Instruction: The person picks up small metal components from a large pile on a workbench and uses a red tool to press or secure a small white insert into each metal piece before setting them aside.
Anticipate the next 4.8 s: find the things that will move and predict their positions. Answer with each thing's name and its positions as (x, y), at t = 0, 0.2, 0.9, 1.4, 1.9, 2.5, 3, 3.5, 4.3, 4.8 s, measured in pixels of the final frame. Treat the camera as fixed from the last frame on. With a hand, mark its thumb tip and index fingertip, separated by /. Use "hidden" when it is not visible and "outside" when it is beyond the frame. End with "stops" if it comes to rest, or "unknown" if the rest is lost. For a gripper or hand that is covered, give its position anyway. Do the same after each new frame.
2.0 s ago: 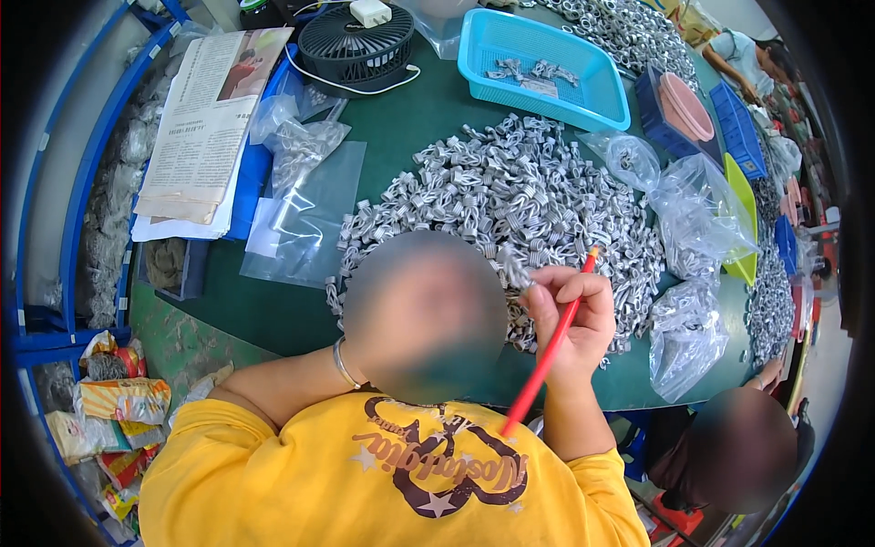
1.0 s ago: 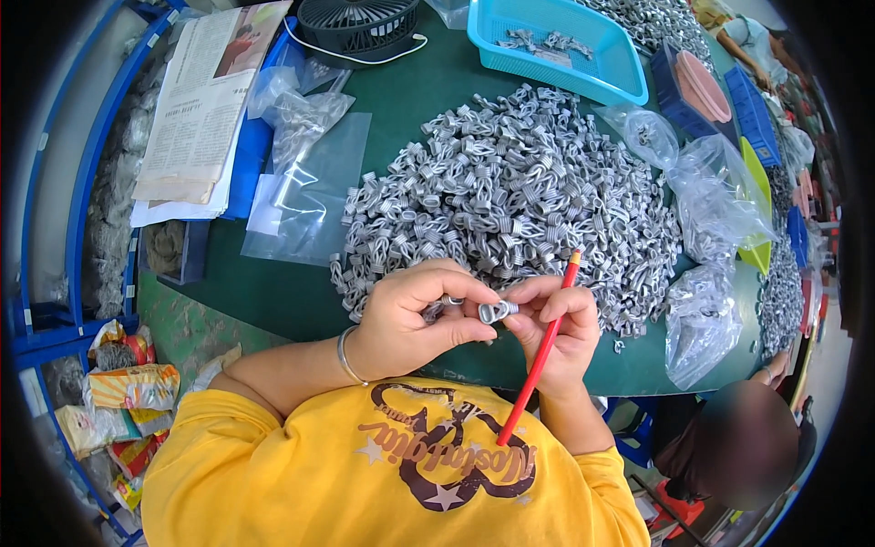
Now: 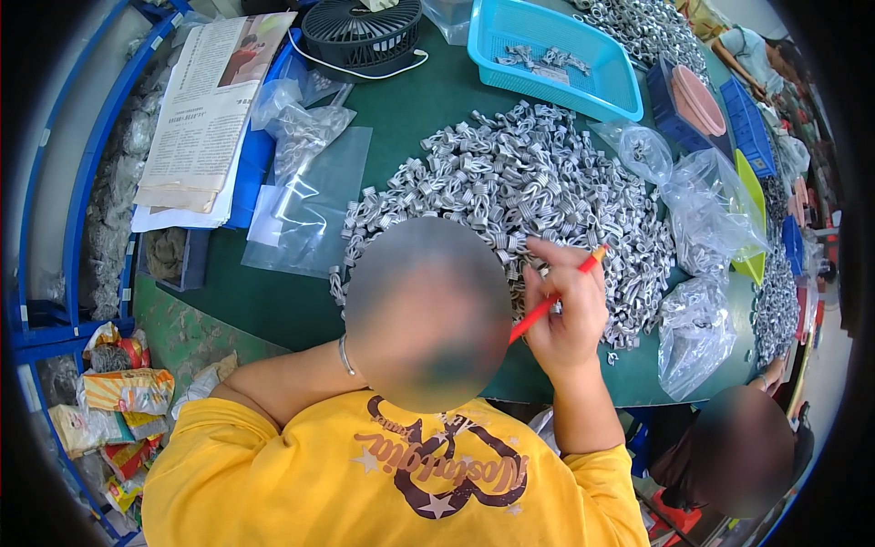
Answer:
red pencil-shaped tool: (551, 299) (539, 275) (554, 364) (546, 370) (545, 370) (521, 380) (518, 302) (553, 361) (545, 377) (539, 347)
knotted silver metal piece: hidden hidden (516, 320) (494, 323) (500, 322) (458, 325) hidden hidden hidden hidden
knotted silver metal piece: hidden hidden hidden hidden hidden hidden (501, 251) (489, 308) (503, 324) hidden
bunch of silver metal pieces: hidden hidden hidden hidden hidden hidden (415, 287) (429, 306) (434, 320) (446, 319)
left hand: (473, 304)/(481, 302) (478, 313)/(470, 303) (482, 337)/(481, 309) (477, 334)/(477, 306) (479, 340)/(482, 311) (458, 291)/(486, 295) (459, 297)/(450, 264) (473, 317)/(468, 293) (477, 336)/(482, 309) (474, 325)/(477, 317)
right hand: (531, 278)/(544, 281) (536, 271)/(536, 261) (528, 310)/(546, 307) (523, 329)/(552, 325) (516, 340)/(565, 336) (492, 335)/(528, 352) (505, 265)/(527, 270) (526, 306)/(550, 307) (516, 342)/(571, 334) (527, 303)/(557, 318)

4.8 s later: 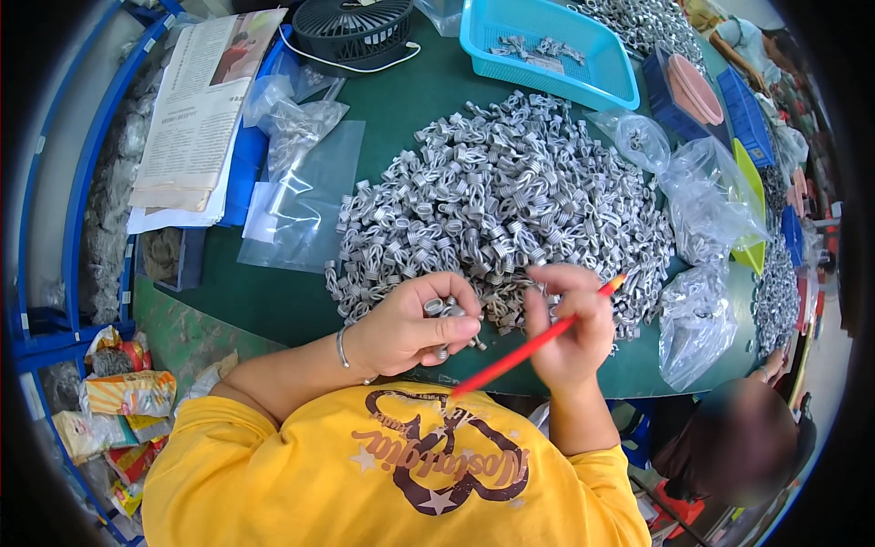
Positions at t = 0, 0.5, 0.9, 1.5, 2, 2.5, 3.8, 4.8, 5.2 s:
red pencil-shaped tool: (539, 339) (569, 362) (577, 365) (546, 368) (542, 376) (557, 290) (542, 362) (536, 368) (518, 320)
knotted silver metal piece: hidden (517, 298) (504, 313) (498, 324) (505, 316) hidden hidden hidden hidden
left hand: (471, 318)/(474, 310) (482, 325)/(479, 292) (481, 327)/(479, 303) (485, 335)/(491, 307) (476, 325)/(482, 302) (469, 314)/(468, 308) (474, 321)/(475, 291) (477, 321)/(484, 301) (463, 298)/(472, 292)
right hand: (525, 295)/(557, 310) (542, 296)/(577, 302) (548, 301)/(570, 308) (516, 330)/(550, 325) (513, 340)/(565, 347) (558, 256)/(578, 270) (523, 313)/(551, 314) (503, 333)/(555, 332) (504, 280)/(528, 294)

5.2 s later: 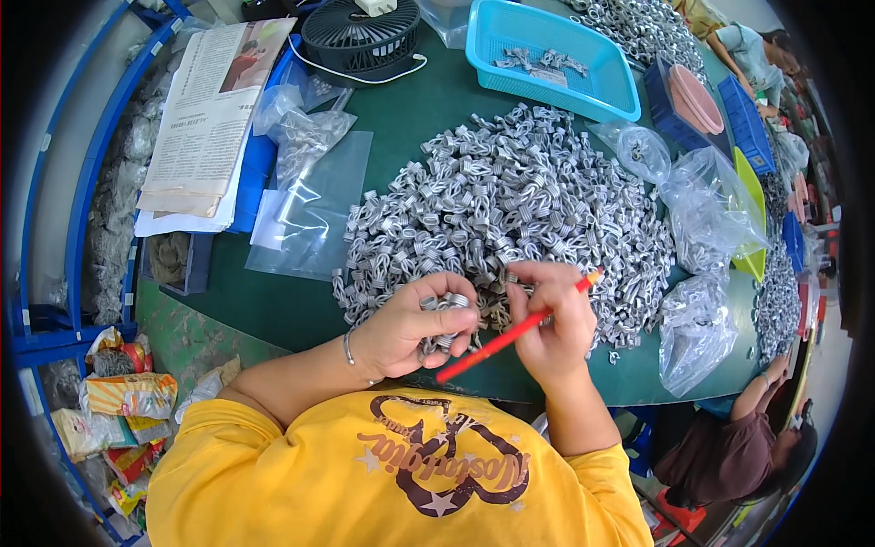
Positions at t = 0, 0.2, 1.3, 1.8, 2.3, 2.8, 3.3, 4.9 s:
red pencil-shaped tool: (521, 328) (520, 291) (546, 366) (540, 369) (546, 334) (550, 304) (556, 303) (533, 367)
knotted silver metal piece: hidden hidden hidden hidden hidden hidden (529, 255) (499, 315)
bunch of silver metal pieces: (444, 309) (429, 300) (436, 316) (435, 309) hidden hidden hidden (439, 307)
left hand: (468, 306)/(476, 300) (464, 306)/(458, 301) (477, 334)/(478, 309) (475, 327)/(478, 305) (436, 299)/(454, 288) (474, 324)/(482, 306) (474, 312)/(475, 294) (475, 318)/(481, 309)
right hand: (507, 289)/(530, 303) (506, 267)/(529, 270) (519, 325)/(548, 322) (511, 334)/(564, 332) (516, 297)/(542, 311) (523, 282)/(545, 290) (531, 273)/(551, 289) (503, 331)/(551, 336)

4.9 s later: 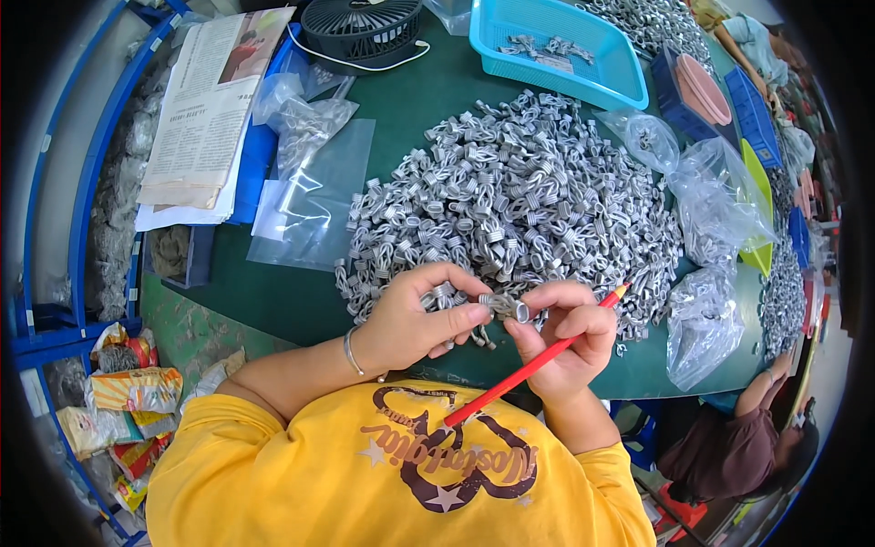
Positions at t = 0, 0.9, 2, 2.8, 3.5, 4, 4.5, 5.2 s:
red pencil-shaped tool: (540, 360) (556, 329) (546, 354) (533, 362) (574, 303) (647, 459) (636, 419) (529, 353)
knotted silver metal piece: hidden (522, 277) (500, 311) (500, 312) hidden hidden hidden hidden
bunch of silver metal pieces: (443, 298) (444, 298) (442, 307) (444, 302) (565, 251) (630, 441) hidden hidden
left hand: (480, 309)/(486, 300) (480, 315)/(483, 298) (480, 324)/(483, 298) (478, 310)/(487, 303) (497, 315)/(532, 236) (413, 254)/(454, 226) (438, 326)/(444, 299) (450, 335)/(456, 325)
right hand: (508, 323)/(558, 328) (538, 285)/(571, 295) (520, 316)/(552, 313) (492, 332)/(546, 340) (547, 245)/(584, 241) (648, 430)/(653, 435) (614, 395)/(628, 395) (514, 340)/(530, 344)

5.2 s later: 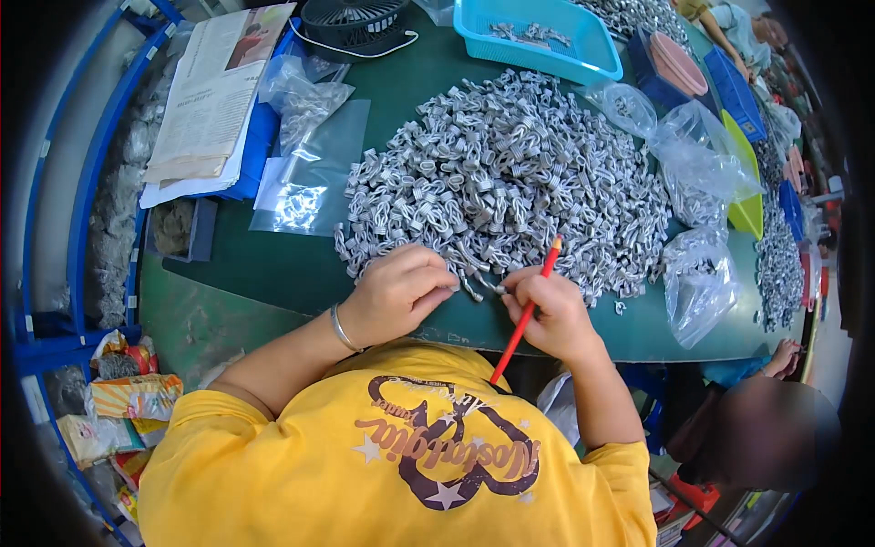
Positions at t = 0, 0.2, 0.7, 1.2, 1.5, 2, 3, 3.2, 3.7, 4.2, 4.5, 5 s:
red pencil-shaped tool: (528, 310) (555, 318) (543, 309) (529, 311) (523, 311) (541, 307) (521, 239) (507, 313) (556, 297) (542, 298) (551, 294) (533, 295)
knotted silver metal piece: (494, 287) (486, 293) (473, 287) (475, 296) (482, 291) (490, 285) (402, 248) (418, 252) (434, 279) (430, 275) stops
knotted silver metal piece: hidden hidden hidden hidden hidden hidden hidden (473, 284) (483, 276) (481, 274) (492, 259) (485, 259)
left hand: (448, 293)/(453, 280) (470, 300)/(477, 273) (461, 298)/(464, 268) (475, 310)/(482, 279) (475, 315)/(480, 277) (470, 303)/(470, 272) (440, 254)/(423, 259) (448, 268)/(438, 260) (467, 291)/(466, 261) (470, 287)/(468, 256) (467, 282)/(467, 249) (466, 274)/(467, 246)
right hand: (512, 300)/(528, 300) (514, 302)/(542, 298) (504, 281)/(526, 275) (490, 302)/(515, 294) (486, 302)/(513, 299) (495, 301)/(528, 292) (488, 307)/(510, 293) (493, 299)/(510, 293) (513, 271)/(541, 269) (502, 279)/(534, 278) (510, 274)/(552, 267) (491, 274)/(536, 265)

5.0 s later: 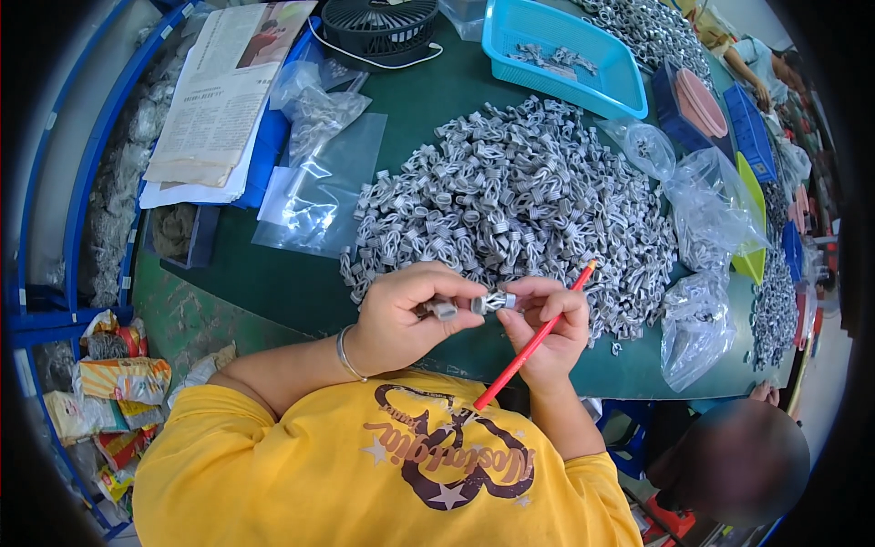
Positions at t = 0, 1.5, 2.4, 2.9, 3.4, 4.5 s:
red pencil-shaped tool: (537, 339) (557, 341) (551, 346) (547, 292) (554, 339) (550, 344)
left hand: (473, 316)/(478, 289) (467, 309)/(468, 288) (473, 304)/(483, 287) (474, 307)/(467, 302) (479, 313)/(483, 287) (486, 308)/(496, 295)
right hand: (497, 315)/(543, 310) (532, 300)/(551, 304) (502, 324)/(551, 331) (530, 280)/(545, 280) (520, 310)/(551, 319) (505, 326)/(556, 326)

